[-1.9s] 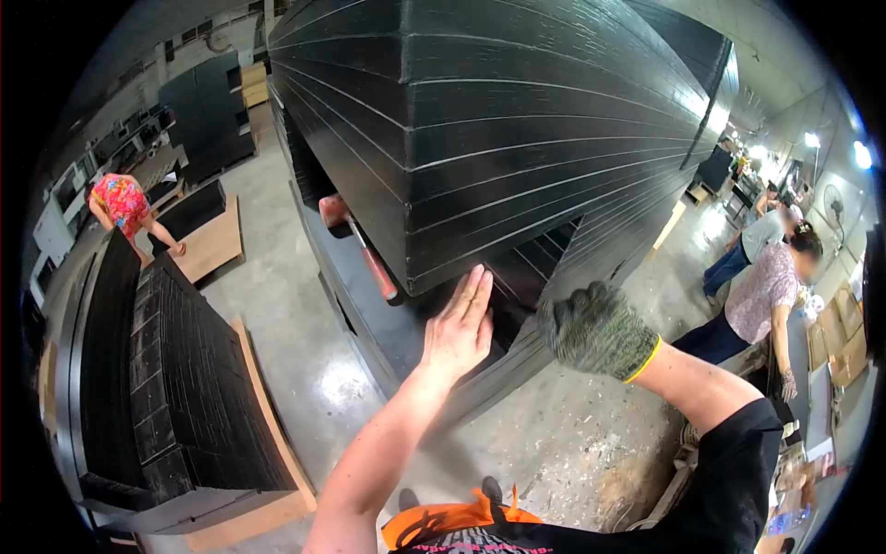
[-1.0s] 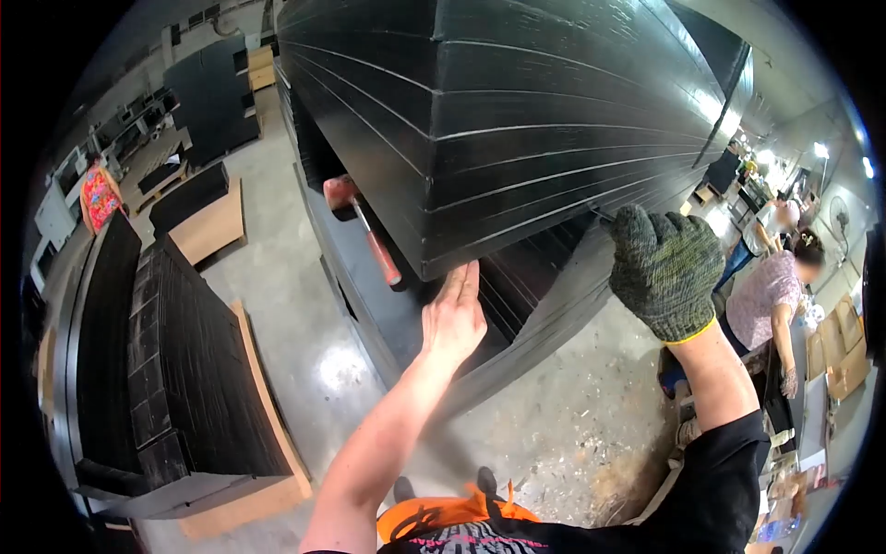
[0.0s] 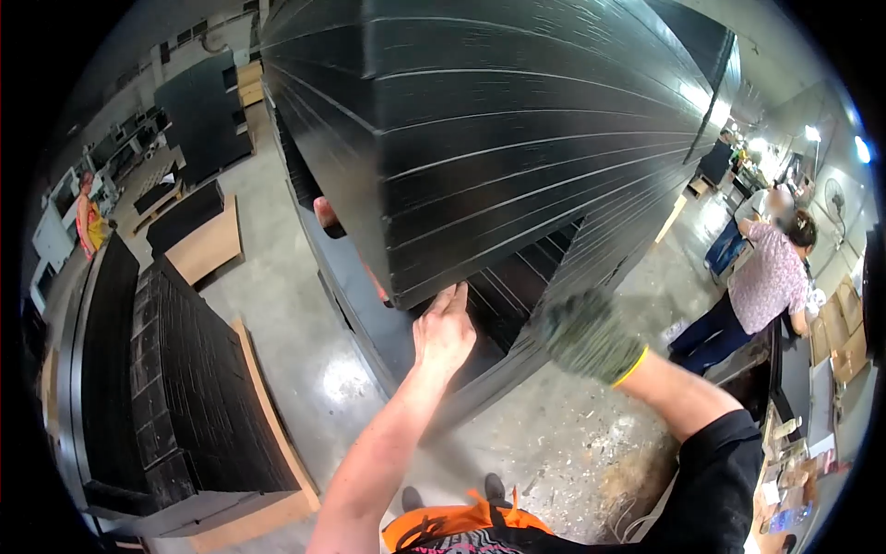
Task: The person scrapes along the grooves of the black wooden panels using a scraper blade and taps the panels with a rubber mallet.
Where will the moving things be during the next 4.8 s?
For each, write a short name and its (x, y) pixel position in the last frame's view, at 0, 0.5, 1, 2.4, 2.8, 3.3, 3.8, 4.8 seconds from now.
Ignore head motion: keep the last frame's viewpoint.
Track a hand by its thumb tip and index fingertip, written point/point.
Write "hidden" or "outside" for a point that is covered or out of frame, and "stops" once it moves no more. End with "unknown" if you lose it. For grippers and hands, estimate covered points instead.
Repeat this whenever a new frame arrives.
flat metal scraper blade: (523, 320) (592, 222) (500, 331) (431, 375) (435, 377) (475, 381) hidden hidden
left hand: (455, 313)/(463, 285) (453, 315)/(461, 290) (495, 345)/(495, 346) (385, 355)/(409, 382) (394, 353)/(416, 387) (486, 382)/(466, 409) (488, 386)/(472, 405) (524, 328)/(467, 300)
right hand: (563, 327)/(554, 299) (612, 274)/(611, 238) (540, 349)/(538, 319) (510, 368)/(491, 331) (519, 442)/(535, 436) (520, 470)/(527, 444) (503, 474)/(509, 450) (565, 465)/(567, 451)

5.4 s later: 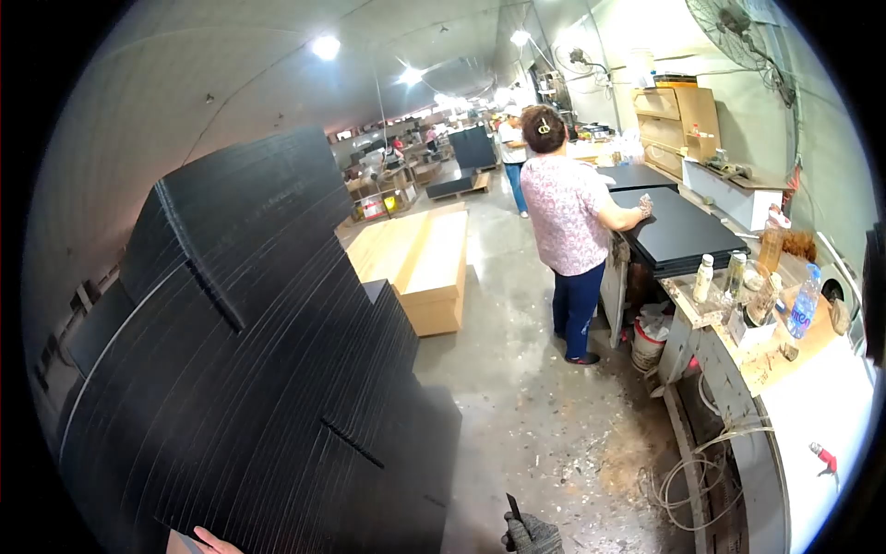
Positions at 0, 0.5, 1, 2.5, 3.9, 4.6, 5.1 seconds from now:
flat metal scraper blade: (515, 510) (516, 514) (467, 535) outside outside hidden outside
left hand: (196, 526)/(184, 526) (204, 534)/(193, 536) (207, 537)/(194, 538) outside outside unknown
right hand: (512, 525)/(508, 520) (514, 530)/(511, 525) outside/(468, 549) outside outside/(193, 553) outside outside

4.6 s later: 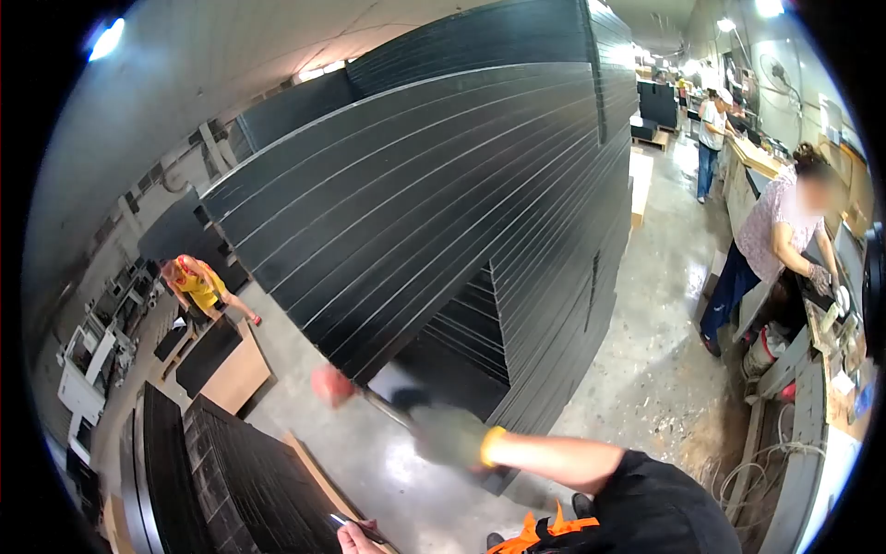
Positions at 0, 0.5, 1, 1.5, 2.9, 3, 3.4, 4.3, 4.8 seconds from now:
red rubber mallet: (381, 409) (516, 451) (614, 392) (573, 334) (441, 451) (474, 387) (471, 378) (421, 450) (429, 482)
flat metal scraper blade: (354, 529) (391, 452) (429, 385) (426, 382) (372, 405) (387, 414) (390, 415) (370, 403) (381, 412)
left hand: (346, 524)/(361, 529) (378, 447)/(392, 452) (430, 390)/(436, 401) (429, 389)/(435, 401) (368, 408)/(384, 410) (370, 407)/(384, 409) (378, 406)/(391, 406) (386, 411)/(393, 408) (372, 413)/(386, 415)
right hand: (418, 442)/(423, 430) (525, 485)/(521, 450) (555, 402)/(556, 385) (545, 344)/(536, 343) (473, 466)/(427, 432) (461, 420)/(445, 388) (448, 408)/(441, 378) (433, 475)/(408, 442) (444, 477)/(430, 452)

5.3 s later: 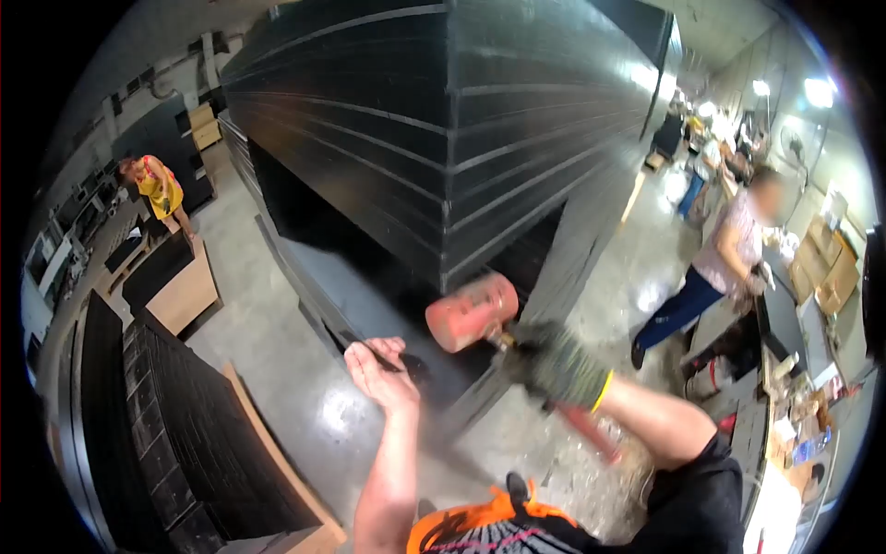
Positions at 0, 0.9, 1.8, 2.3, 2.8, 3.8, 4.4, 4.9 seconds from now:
red rubber mallet: (509, 346) (456, 442) (510, 362) (501, 376) (467, 409) (504, 372) (399, 329) (389, 283)
flat metal scraper blade: (374, 355) (327, 445) (322, 461) (336, 458) (335, 477) (324, 479) (332, 512) (372, 452)
left hand: (355, 340)/(370, 347) (312, 442)/(322, 446) (309, 452)/(319, 456) (320, 447)/(331, 451) (315, 468)/(328, 472) (318, 476)/(330, 479) (315, 505)/(328, 512) (368, 458)/(378, 464)
right hand: (493, 369)/(485, 358) (458, 446)/(449, 430) (492, 384)/(480, 372) (489, 393)/(478, 372) (457, 408)/(454, 403) (489, 374)/(481, 370) (383, 321)/(386, 329) (399, 471)/(382, 428)

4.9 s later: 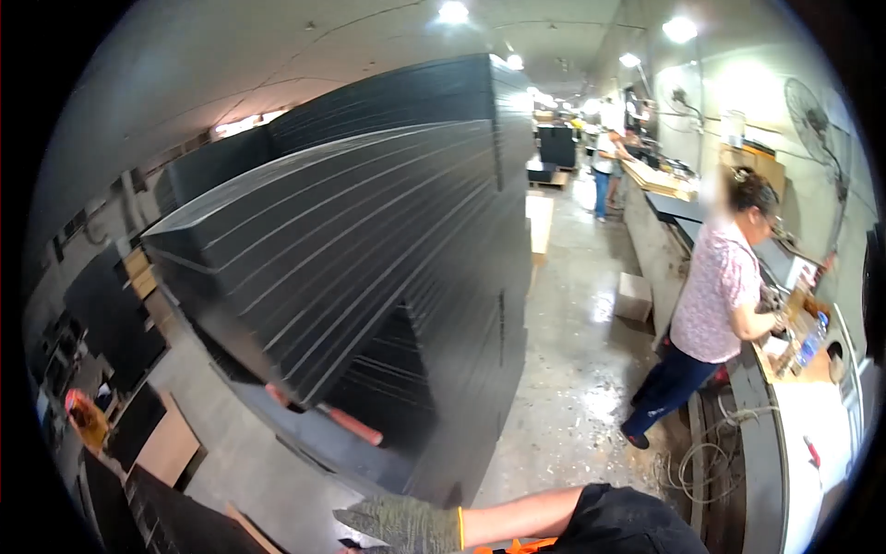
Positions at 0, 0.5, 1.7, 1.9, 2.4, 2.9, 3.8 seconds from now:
flat metal scraper blade: (352, 544) (479, 460) (575, 403) (586, 396) hidden hidden (439, 393)
left hand: (350, 550)/(361, 552) (488, 476)/(486, 477) (400, 401)/(365, 391) (425, 404)/(383, 394) (434, 406)/(399, 376) (447, 398)/(388, 375) (382, 434)/(381, 453)
right hand: (368, 552)/(343, 522) (505, 478)/(481, 458) (591, 415)/(586, 405) (598, 401)/(588, 394) (545, 448)/(528, 433) (528, 396)/(509, 384) (460, 381)/(439, 375)

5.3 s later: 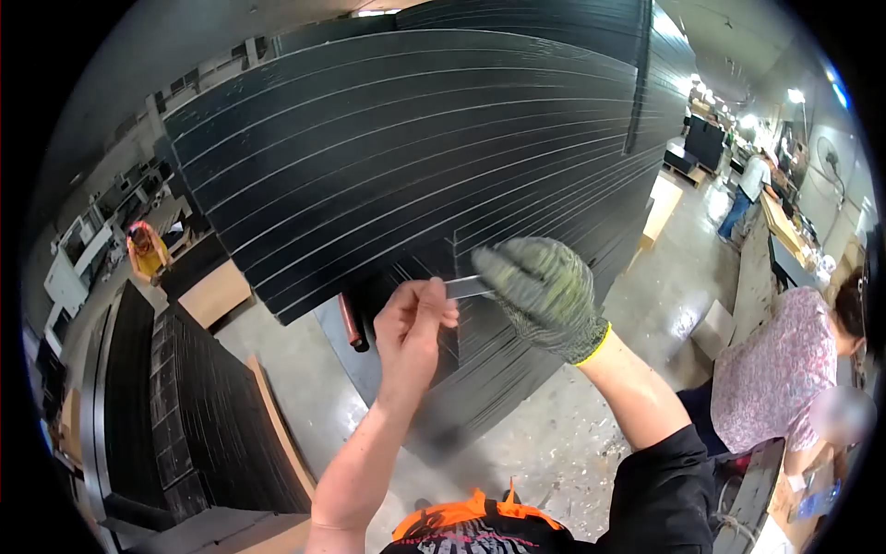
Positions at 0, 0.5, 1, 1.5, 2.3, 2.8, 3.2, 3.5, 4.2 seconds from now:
flat metal scraper blade: (465, 287) (460, 257) (464, 251) (452, 318) (462, 273) (465, 290) (468, 286) (457, 353) (462, 278)
left hand: (433, 282)/(448, 294) (424, 262)/(435, 276) (432, 253)/(441, 271) (433, 320)/(431, 328) (440, 280)/(443, 303) (440, 298)/(440, 318) (439, 283)/(445, 299) (439, 345)/(440, 360) (430, 275)/(436, 294)
right hand: (507, 289)/(491, 249) (495, 237)/(487, 252) (486, 264)/(492, 227) (480, 310)/(484, 319) (490, 258)/(483, 280) (490, 267)/(482, 293) (496, 270)/(490, 291) (482, 335)/(475, 350) (496, 263)/(487, 285)

